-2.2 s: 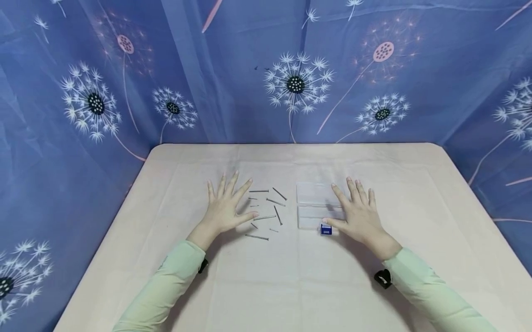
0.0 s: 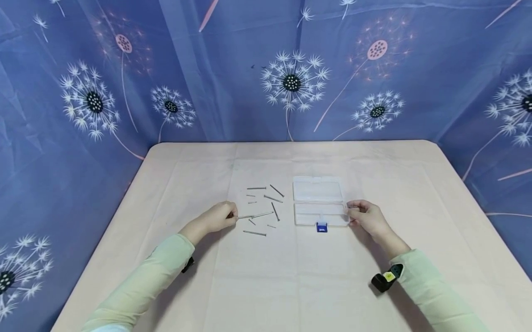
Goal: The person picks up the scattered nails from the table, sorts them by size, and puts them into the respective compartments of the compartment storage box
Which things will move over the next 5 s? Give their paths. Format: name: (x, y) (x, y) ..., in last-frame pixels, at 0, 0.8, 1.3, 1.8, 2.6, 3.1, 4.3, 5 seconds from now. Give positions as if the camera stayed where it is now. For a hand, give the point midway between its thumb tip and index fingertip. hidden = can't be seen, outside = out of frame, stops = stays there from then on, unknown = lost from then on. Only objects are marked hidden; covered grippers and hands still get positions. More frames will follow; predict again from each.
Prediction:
long silver nail: (245, 217) (242, 200) (258, 198) (282, 201) (309, 200) (312, 204) (312, 210) (312, 210)
left hand: (238, 219) (238, 206) (254, 201) (278, 203) (304, 200) (310, 203) (275, 205) (263, 219)

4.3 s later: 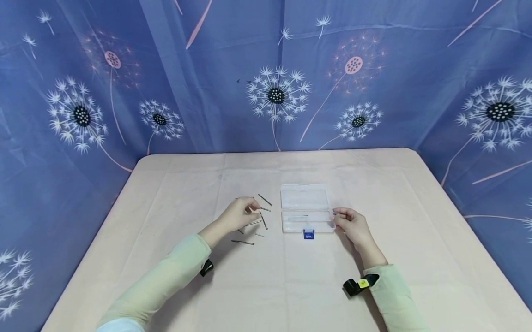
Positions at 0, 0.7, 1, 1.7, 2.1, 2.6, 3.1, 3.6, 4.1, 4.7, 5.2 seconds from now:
long silver nail: hidden (253, 224) (253, 225) (254, 212) (261, 211) (274, 210) (288, 208) (300, 209) (301, 214) (296, 213) (296, 213)
left hand: (262, 213) (251, 227) (249, 227) (251, 213) (257, 211) (269, 210) (285, 208) (296, 208) (301, 208) (290, 209) (271, 219)

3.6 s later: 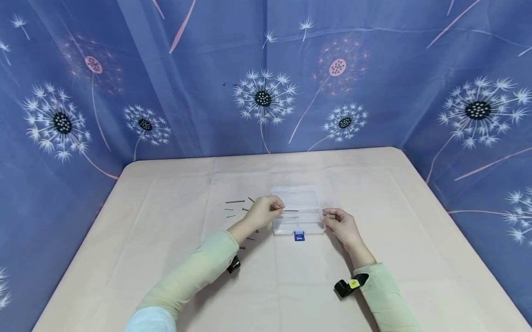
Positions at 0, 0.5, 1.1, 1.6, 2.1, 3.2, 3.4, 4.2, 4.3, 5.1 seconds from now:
long silver nail: (241, 248) (241, 248) (241, 248) (241, 248) (241, 248) (235, 247) (235, 243) (243, 231) (245, 230) (263, 219)
left hand: (286, 210) (290, 210) (280, 210) (261, 221) (246, 238) (234, 245) (233, 243) (241, 232) (243, 230) (262, 219)

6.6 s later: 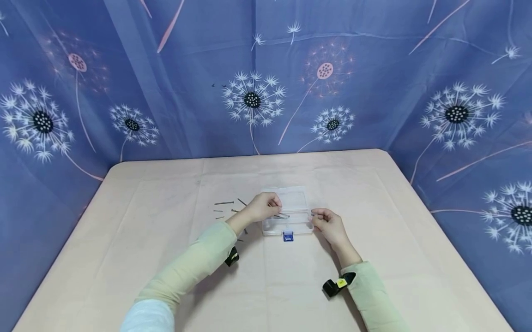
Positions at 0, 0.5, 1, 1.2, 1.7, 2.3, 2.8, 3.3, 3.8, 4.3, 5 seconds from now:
long silver nail: (224, 203) (224, 203) (224, 203) (224, 203) (224, 203) (226, 203) (226, 202) (225, 196) (231, 198) (246, 200) (272, 205)
left hand: (283, 209) (274, 203) (253, 196) (246, 196) (231, 199) (226, 203) (225, 203) (224, 198) (229, 200) (243, 204) (267, 206)

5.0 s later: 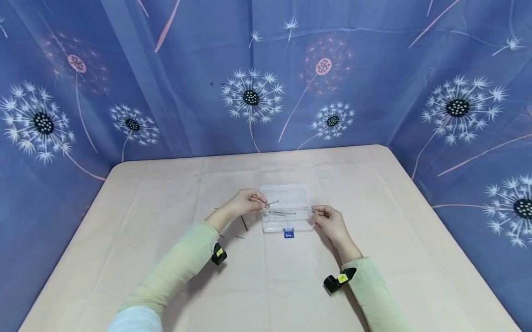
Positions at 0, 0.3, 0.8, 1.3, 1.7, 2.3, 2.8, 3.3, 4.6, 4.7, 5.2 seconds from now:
long silver nail: (272, 202) (280, 205) (284, 207) (283, 212) (278, 213) hidden hidden hidden hidden hidden hidden
long silver nail: (244, 223) (244, 223) (244, 223) (244, 223) (244, 223) (244, 223) (242, 224) (244, 224) (257, 221) (260, 218) (271, 212)
left hand: (267, 204) (276, 205) (282, 206) (280, 208) (266, 206) (251, 217) (245, 223) (245, 223) (256, 223) (258, 221) (265, 214)

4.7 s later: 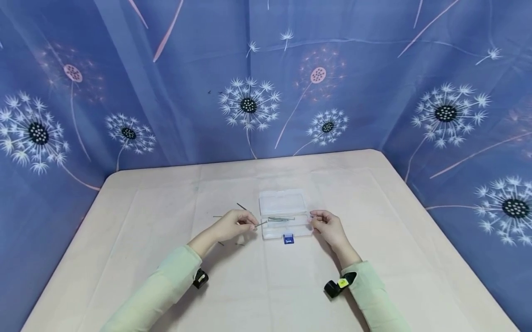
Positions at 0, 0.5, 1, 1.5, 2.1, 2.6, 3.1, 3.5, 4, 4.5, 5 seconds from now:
long silver nail: (260, 223) (270, 217) (277, 213) (281, 218) (278, 218) hidden hidden hidden hidden hidden hidden
short thin silver nail: (240, 244) (240, 244) (240, 244) (240, 244) (240, 244) (240, 244) (240, 244) (240, 244) (240, 244) (242, 234) (252, 225)
left hand: (258, 227) (265, 219) (273, 215) (279, 216) (264, 216) (250, 224) (244, 241) (241, 244) (242, 243) (242, 234) (252, 226)

